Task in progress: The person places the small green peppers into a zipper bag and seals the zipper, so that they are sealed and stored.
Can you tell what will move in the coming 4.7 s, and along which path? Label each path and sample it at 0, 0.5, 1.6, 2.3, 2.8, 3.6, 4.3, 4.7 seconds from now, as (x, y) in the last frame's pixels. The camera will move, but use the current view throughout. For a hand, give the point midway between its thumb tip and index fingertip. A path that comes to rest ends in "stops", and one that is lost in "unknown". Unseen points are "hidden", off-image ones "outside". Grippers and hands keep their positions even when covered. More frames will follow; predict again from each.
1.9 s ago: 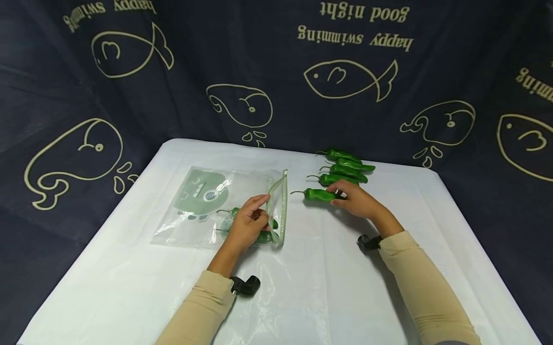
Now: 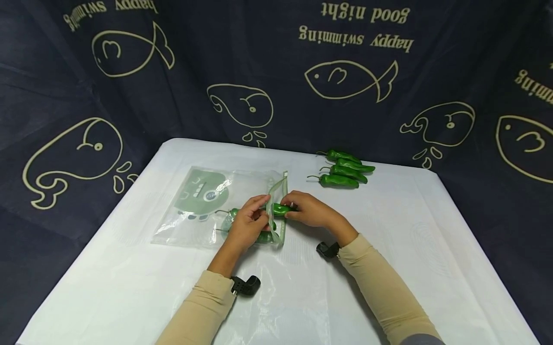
small green pepper: (277, 209) (274, 210) (274, 211) (269, 210) (266, 210) (262, 209) (254, 206) (251, 205)

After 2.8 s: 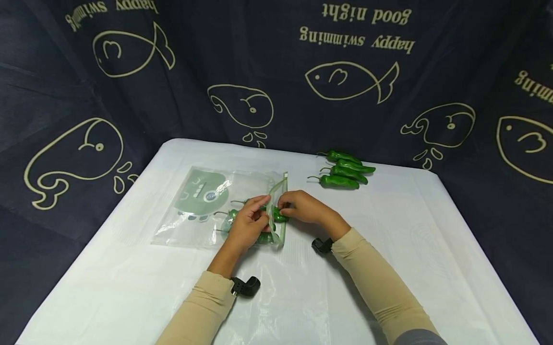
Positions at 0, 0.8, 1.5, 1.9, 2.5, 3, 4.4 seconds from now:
small green pepper: (266, 211) (262, 210) (255, 207) (251, 206) stops
right hand: (279, 213) (280, 214) (278, 213) (276, 213) (285, 200) (304, 193) (344, 182)

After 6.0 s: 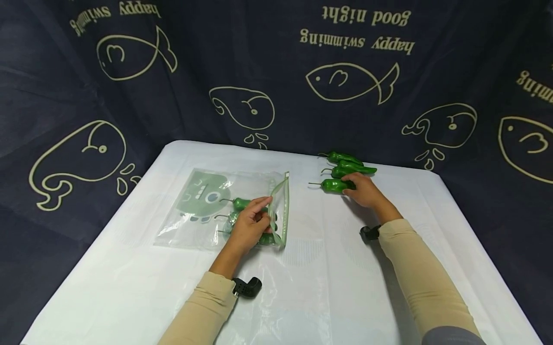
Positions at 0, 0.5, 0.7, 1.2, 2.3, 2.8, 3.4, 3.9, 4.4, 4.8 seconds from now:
small green pepper: (338, 186) (338, 186) (338, 186) (335, 188) (328, 192) (316, 196) (304, 200) (294, 200) (286, 202) (285, 202)
right hand: (345, 185) (343, 186) (343, 187) (340, 189) (333, 195) (322, 200) (308, 202) (298, 202) (290, 203) (292, 203)

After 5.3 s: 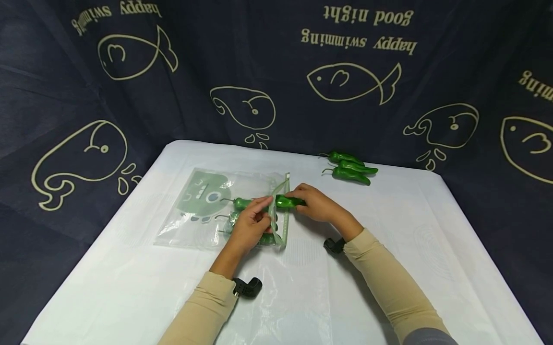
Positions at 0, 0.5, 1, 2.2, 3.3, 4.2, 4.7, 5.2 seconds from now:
small green pepper: (283, 201) (278, 200) (272, 200) (267, 197) (259, 195) stops
right hand: (290, 202) (288, 201) (285, 202) (283, 200) (281, 206) (296, 196) (324, 189) (346, 181)

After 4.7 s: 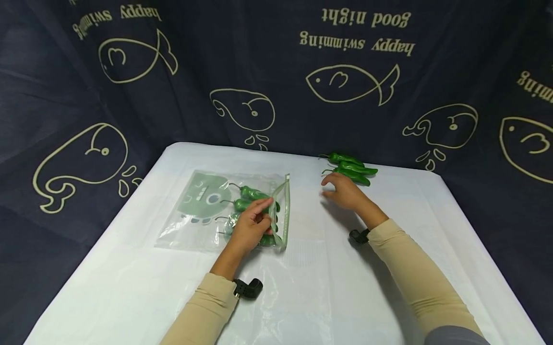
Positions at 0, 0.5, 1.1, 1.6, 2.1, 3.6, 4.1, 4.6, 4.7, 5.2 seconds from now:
small green pepper: (351, 175) (351, 175) (348, 176) (348, 175) (348, 177) (348, 179) (348, 179) (347, 174) (346, 174) (341, 181)
right hand: (323, 190) (346, 182) (353, 178) (354, 177) (354, 178) (353, 179) (353, 179) (352, 175) (351, 176) (346, 183)

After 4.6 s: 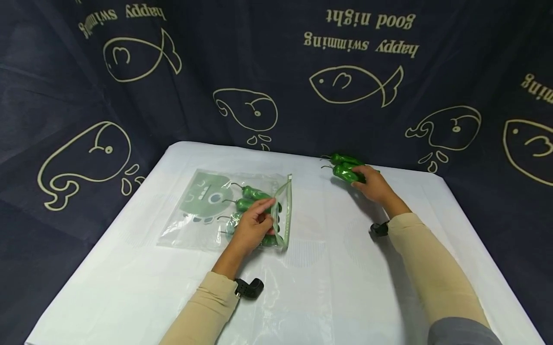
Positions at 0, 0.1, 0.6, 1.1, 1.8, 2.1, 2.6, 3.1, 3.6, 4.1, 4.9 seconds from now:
small green pepper: (349, 175) (348, 175) (344, 182) (337, 188) (322, 206) (312, 213) (303, 221) (299, 223) (295, 225) (292, 225) (287, 222)
right hand: (354, 176) (353, 177) (349, 184) (343, 192) (326, 210) (316, 219) (308, 225) (303, 227) (299, 230) (296, 229) (292, 225)

